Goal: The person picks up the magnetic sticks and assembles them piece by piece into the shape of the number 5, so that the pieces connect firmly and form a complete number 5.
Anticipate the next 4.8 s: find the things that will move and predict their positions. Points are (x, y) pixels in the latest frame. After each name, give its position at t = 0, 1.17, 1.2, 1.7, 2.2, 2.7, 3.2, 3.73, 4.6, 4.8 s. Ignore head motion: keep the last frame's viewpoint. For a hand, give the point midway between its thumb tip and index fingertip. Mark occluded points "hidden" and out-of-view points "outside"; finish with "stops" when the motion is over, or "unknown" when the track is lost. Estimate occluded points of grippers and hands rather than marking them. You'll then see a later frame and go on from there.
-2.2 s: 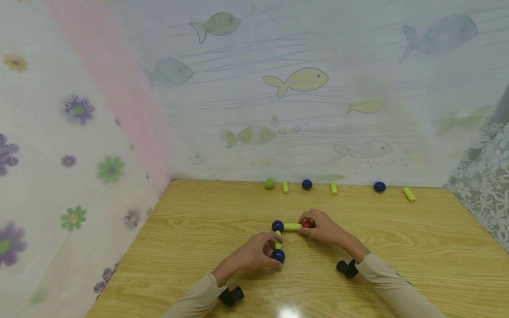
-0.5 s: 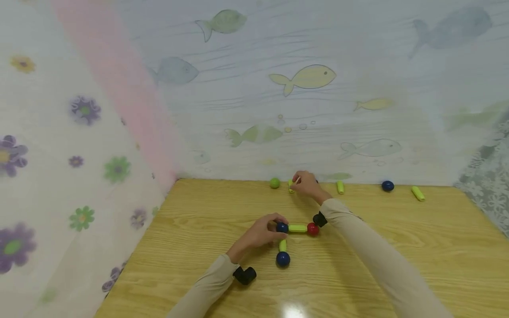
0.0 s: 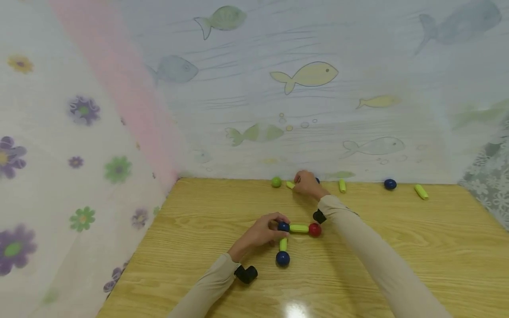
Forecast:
lime green magnetic stick: (290, 185) (315, 212) (316, 213) (314, 229) (307, 251) (300, 261) stops
right hand: (293, 186) (316, 213) (317, 214) (312, 230) (307, 250) (300, 261) (301, 261) (303, 260) stops

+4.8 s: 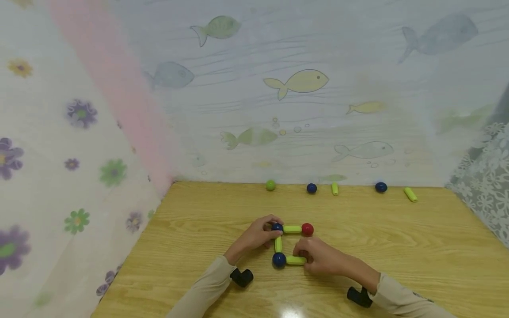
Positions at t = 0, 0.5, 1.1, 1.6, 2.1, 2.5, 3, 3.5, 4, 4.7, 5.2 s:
green magnetic ball: (270, 185) (270, 185) (270, 185) (270, 185) (270, 185) (268, 185) (276, 191) (289, 196) (305, 212) (315, 243) (314, 259)
right hand: (298, 260) (299, 260) (293, 225) (282, 199) (272, 185) (265, 185) (271, 191) (285, 195) (301, 211) (310, 243) (308, 259)

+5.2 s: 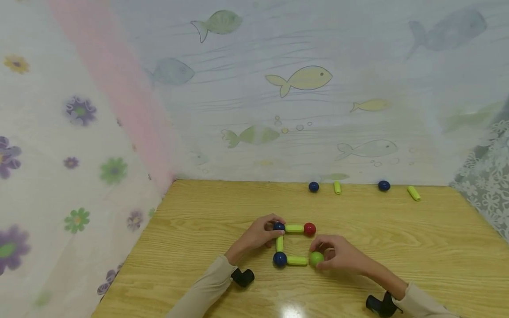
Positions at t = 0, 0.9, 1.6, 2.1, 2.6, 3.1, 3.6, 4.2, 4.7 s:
right hand: (311, 259) (299, 264) (299, 263) (299, 260) (300, 261) (300, 259) (305, 256) (330, 200) (339, 185)

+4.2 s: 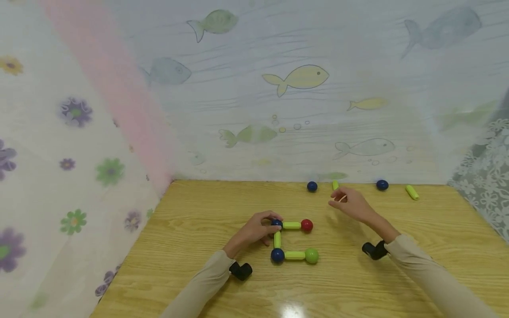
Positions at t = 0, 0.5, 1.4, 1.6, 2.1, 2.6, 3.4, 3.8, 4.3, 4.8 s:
lime green magnetic stick: (335, 185) (335, 188) (341, 207) (347, 213) (352, 235) (339, 254) (325, 276) (317, 277) stops
right hand: (328, 200) (337, 185) (340, 207) (344, 215) (347, 232) (336, 251) (322, 273) (315, 273) stops

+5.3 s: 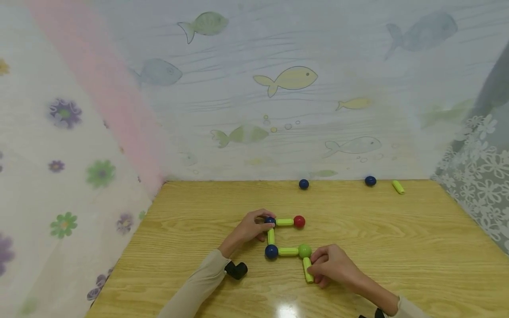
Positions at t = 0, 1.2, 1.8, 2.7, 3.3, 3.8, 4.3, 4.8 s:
lime green magnetic stick: (308, 269) (305, 257) stops
dark blue magnetic ball: (304, 184) (304, 184) (304, 184) (324, 201) (328, 233) (329, 249) (324, 266) (316, 276)
right hand: (306, 267) (314, 204) (300, 184) (319, 201) (323, 233) (324, 249) (319, 265) (310, 276)

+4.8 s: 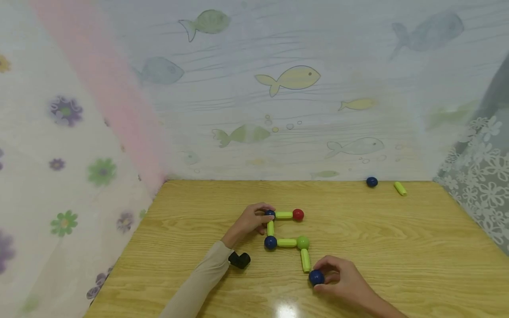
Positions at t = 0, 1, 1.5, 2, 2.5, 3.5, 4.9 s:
dark blue magnetic ball: (317, 277) (309, 277) (308, 277) (307, 276) (309, 275) (309, 276) (308, 271)
right hand: (311, 277) (299, 272) (298, 278) (299, 276) (302, 276) (303, 277) (327, 234)

